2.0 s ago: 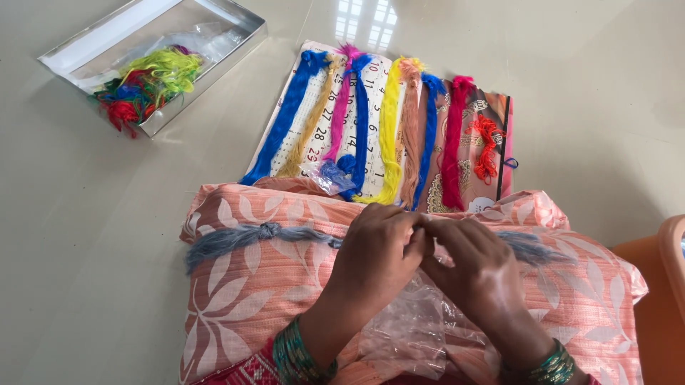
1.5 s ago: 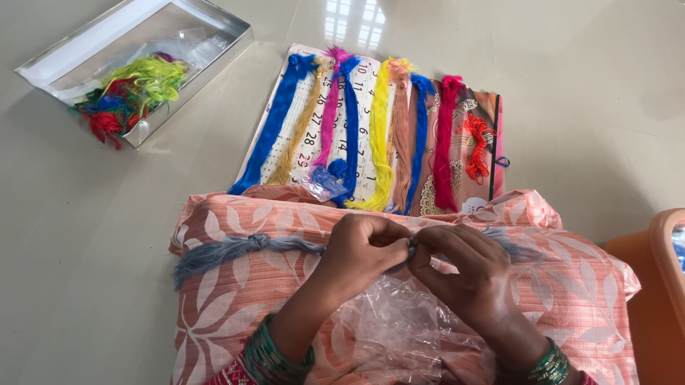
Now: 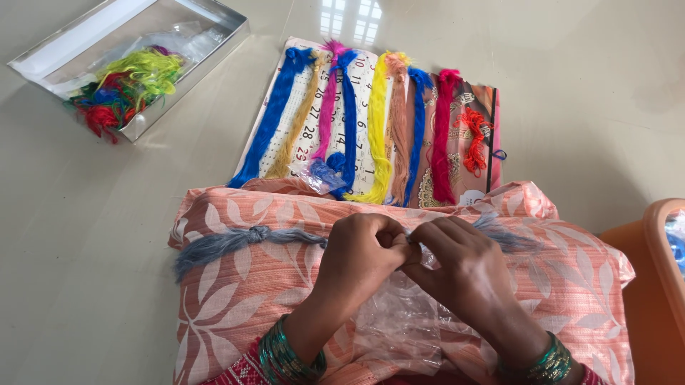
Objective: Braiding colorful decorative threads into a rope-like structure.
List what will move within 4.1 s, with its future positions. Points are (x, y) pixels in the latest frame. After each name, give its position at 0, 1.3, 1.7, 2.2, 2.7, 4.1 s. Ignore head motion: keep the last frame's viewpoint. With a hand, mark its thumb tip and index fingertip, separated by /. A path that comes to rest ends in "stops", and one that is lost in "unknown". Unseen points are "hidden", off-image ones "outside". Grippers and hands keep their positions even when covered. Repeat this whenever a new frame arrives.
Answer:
gray-blue knotted thread bundle: (410, 242) (402, 219) (398, 224) (400, 222) (404, 224) (393, 227)
left hand: (411, 248)/(397, 248) (407, 224)/(406, 224) (390, 207)/(395, 212) (393, 209)/(396, 215) (392, 206)/(391, 209) (389, 207)/(389, 209)
right hand: (407, 257)/(420, 241) (411, 237)/(415, 215) (424, 224)/(419, 215) (411, 231)/(411, 211) (432, 223)/(436, 236) (410, 262)/(401, 255)

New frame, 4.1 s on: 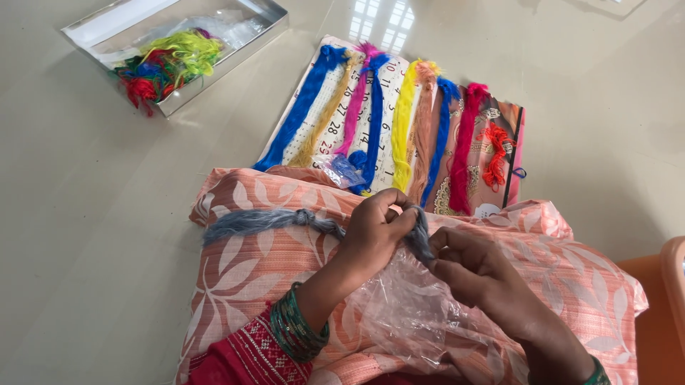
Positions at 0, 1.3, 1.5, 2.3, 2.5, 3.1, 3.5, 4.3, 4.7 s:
gray-blue knotted thread bundle: (417, 230) (424, 232) (427, 229) (424, 229) (423, 231) (404, 233) (420, 227) (428, 249) (425, 252)
left hand: (415, 211)/(414, 213) (422, 219)/(416, 219) (420, 219)/(416, 221) (415, 223)/(410, 225) (413, 223)/(408, 224) (412, 214)/(426, 209) (411, 219)/(418, 208) (417, 236)/(420, 231) (417, 231)/(423, 228)
right hand: (432, 266)/(423, 258) (473, 220)/(456, 208) (507, 219)/(487, 211) (595, 212)/(579, 201) (679, 199)/(673, 173) (416, 243)/(412, 210) (545, 236)/(546, 223) (558, 290)/(550, 282) (464, 267)/(461, 247)

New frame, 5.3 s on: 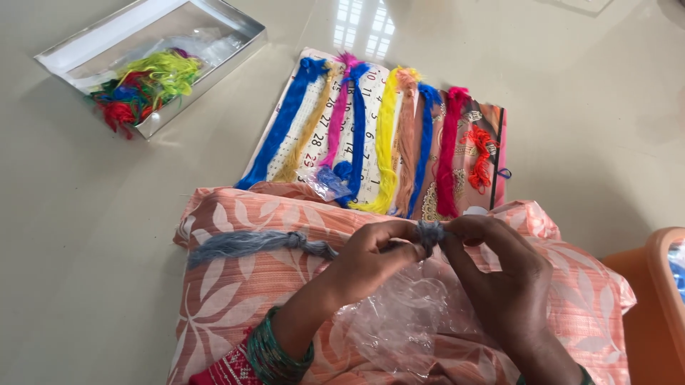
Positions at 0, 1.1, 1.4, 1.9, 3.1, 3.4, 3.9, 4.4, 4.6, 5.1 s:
gray-blue knotted thread bundle: (428, 234) (425, 240) (428, 242) (438, 240) (426, 244) (418, 247) (424, 252) (427, 255) (431, 265) (422, 265)
left hand: (419, 247)/(428, 246) (423, 253)/(426, 250) (418, 252)/(426, 246) (420, 248)/(426, 248) (419, 240)/(424, 234) (399, 229)/(401, 240) (411, 258)/(423, 261) (408, 258)/(418, 262) (418, 281)/(424, 292) (435, 292)/(437, 256)
right hand: (448, 242)/(454, 227) (452, 247)/(460, 237) (471, 227)/(448, 194) (509, 242)/(504, 233) (449, 237)/(453, 234) (447, 246)/(443, 251) (470, 234)/(464, 237) (457, 249)/(452, 234) (466, 237)/(453, 232) (473, 234)/(457, 232)

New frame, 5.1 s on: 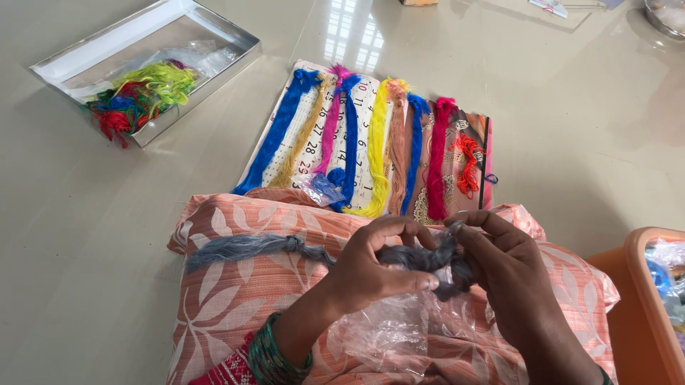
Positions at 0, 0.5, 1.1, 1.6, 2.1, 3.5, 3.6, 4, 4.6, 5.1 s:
gray-blue knotted thread bundle: (417, 259) (424, 265) (411, 245) (404, 244) (398, 249) (391, 232) (389, 238) (379, 233) (388, 252) (395, 254)
left hand: (430, 282)/(432, 249) (434, 263)/(432, 250) (390, 211)/(397, 219) (391, 216)/(399, 223) (403, 228)/(408, 234) (388, 217)/(395, 232) (385, 217)/(394, 232) (366, 194)/(392, 234) (379, 201)/(428, 235) (394, 211)/(414, 260)
right hand: (466, 228)/(451, 227) (458, 235)/(442, 235) (437, 248)/(429, 239) (464, 244)/(452, 244) (421, 266)/(413, 254) (519, 214)/(523, 171) (499, 228)/(544, 172) (479, 243)/(479, 203) (537, 187)/(537, 170) (610, 218)/(589, 195)

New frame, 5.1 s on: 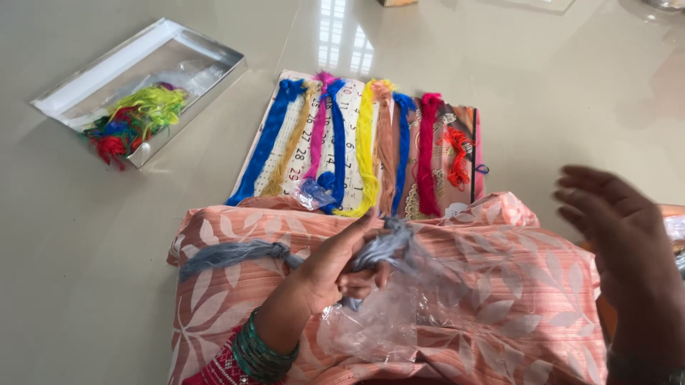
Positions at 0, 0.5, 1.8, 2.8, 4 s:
gray-blue knotted thread bundle: (375, 251) (368, 229) (486, 133) (417, 136) (518, 87)
left hand: (370, 210)/(394, 256) (370, 165)/(371, 165) (354, 173)/(359, 173) (407, 167)/(407, 146) (379, 184)/(372, 192)
right hand: (575, 199)/(556, 179) (335, 321)/(324, 270) (627, 75)/(625, 70) (435, 104)/(448, 90) (661, 20)/(677, 5)

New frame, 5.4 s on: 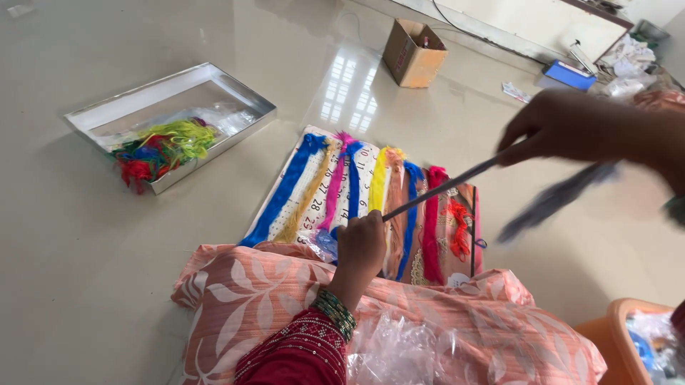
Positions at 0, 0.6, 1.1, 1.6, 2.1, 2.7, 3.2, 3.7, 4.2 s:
gray-blue knotted thread bundle: (439, 189) (520, 222) (416, 209) (508, 193) (506, 208) (418, 197) (436, 195) (505, 232) (517, 298)
left hand: (382, 223)/(377, 224) (402, 248)/(394, 213) (393, 220)/(395, 217) (371, 235)/(364, 235) (372, 216)/(379, 212) (392, 202)/(391, 177) (388, 205)/(397, 207) (374, 220)/(381, 219) (364, 253)/(367, 244)
right hand: (495, 168)/(500, 162) (531, 176)/(537, 172) (452, 199)/(458, 193) (627, 167)/(634, 163) (543, 171)/(549, 165) (453, 166)/(462, 157) (490, 190)/(490, 189) (625, 239)/(625, 229) (668, 309)/(664, 300)

